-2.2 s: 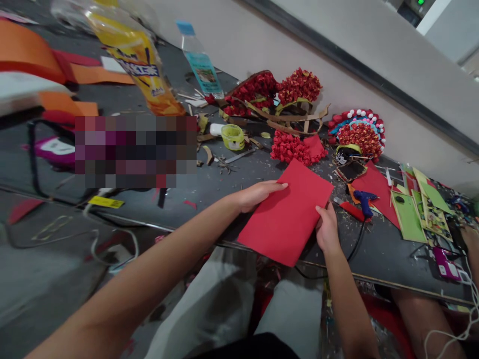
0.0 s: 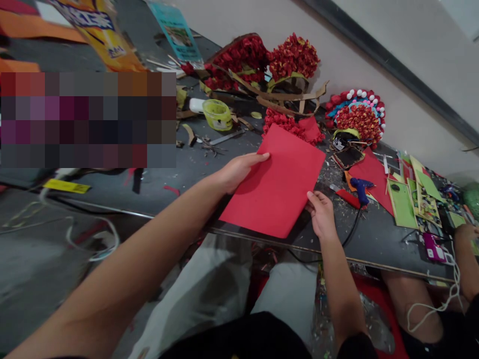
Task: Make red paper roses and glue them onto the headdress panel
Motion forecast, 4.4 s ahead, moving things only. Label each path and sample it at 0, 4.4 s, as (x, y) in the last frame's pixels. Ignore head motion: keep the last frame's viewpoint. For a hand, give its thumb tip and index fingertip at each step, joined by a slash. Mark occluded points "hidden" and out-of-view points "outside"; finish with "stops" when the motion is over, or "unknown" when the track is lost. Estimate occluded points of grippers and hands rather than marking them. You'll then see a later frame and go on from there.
red paper sheet: (275, 182) (244, 171)
left hand: (270, 158)/(275, 161) (152, 167)/(162, 159)
right hand: (308, 193)/(310, 197) (327, 214)/(325, 201)

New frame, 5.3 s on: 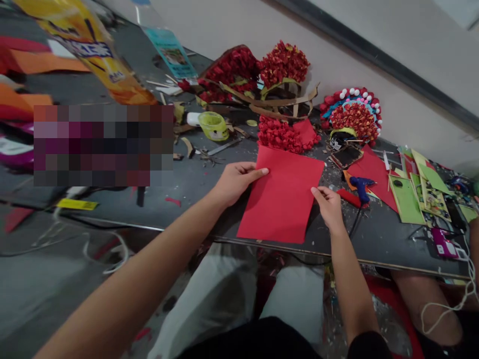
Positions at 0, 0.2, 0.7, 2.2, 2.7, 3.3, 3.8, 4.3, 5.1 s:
red paper sheet: (281, 194) (282, 194) (280, 197) (283, 209) (282, 208) (286, 206) (292, 196) stops
left hand: (273, 171)/(268, 172) (268, 167)/(265, 172) (267, 168)/(262, 165) (280, 189)/(284, 183) (268, 192)/(272, 178) (265, 190)/(270, 167) (266, 198)/(276, 176) (262, 215)/(269, 198) (265, 211)/(268, 193)

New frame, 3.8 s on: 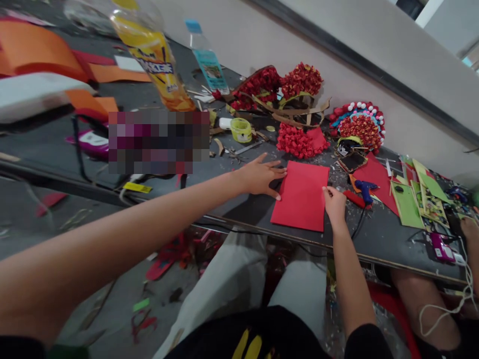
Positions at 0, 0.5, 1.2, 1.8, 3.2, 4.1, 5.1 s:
left hand: (279, 196)/(289, 177) (276, 210)/(283, 196) (279, 207)/(282, 191) (277, 199)/(287, 168) (279, 188)/(272, 173) unknown
right hand: (325, 189)/(321, 192) (325, 189)/(321, 194) (324, 189)/(320, 193) (322, 190)/(318, 194) (321, 189)/(318, 192) (327, 191)/(323, 189) (325, 203)/(312, 199)

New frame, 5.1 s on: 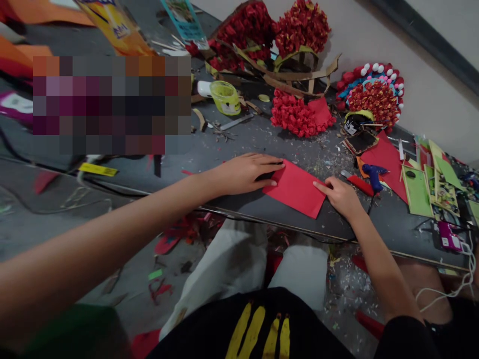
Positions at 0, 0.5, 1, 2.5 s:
right hand: (328, 188)/(314, 184) (327, 189)/(313, 184) (325, 190)/(312, 184) (319, 197)/(329, 184)

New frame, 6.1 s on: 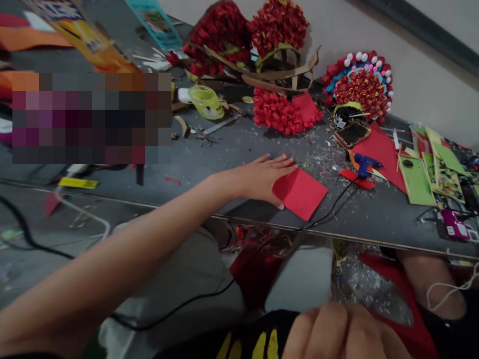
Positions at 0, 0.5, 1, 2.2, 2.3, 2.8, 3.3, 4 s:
red paper sheet: (301, 192) (302, 184) (306, 176) (293, 161) (287, 155) (268, 136) (305, 178) (298, 185)
left hand: (285, 206)/(297, 166) (288, 188)/(295, 184) (284, 171)/(287, 172) (288, 167)/(287, 173) (283, 164)/(284, 167) (267, 148)/(267, 150) (298, 184)/(297, 191) (294, 174)/(286, 190)

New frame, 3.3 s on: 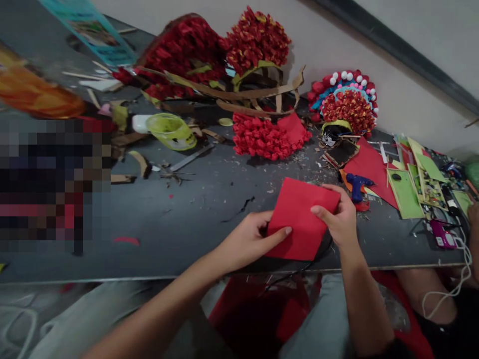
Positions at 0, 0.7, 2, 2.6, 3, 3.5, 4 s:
red paper sheet: (301, 218) (294, 227) (292, 229) (288, 207) (290, 225) (279, 212) (279, 210)
left hand: (294, 228)/(293, 232) (289, 217)/(281, 231) (278, 209)/(272, 224) (273, 207)/(272, 209) (260, 205)/(270, 206) (276, 205)/(273, 195) (275, 206)/(271, 193)
right hand: (312, 206)/(322, 187) (328, 193)/(318, 209) (316, 198)/(309, 204) (308, 215)/(309, 215) (314, 209)/(309, 208) (299, 215)/(296, 191) (298, 212)/(296, 189)

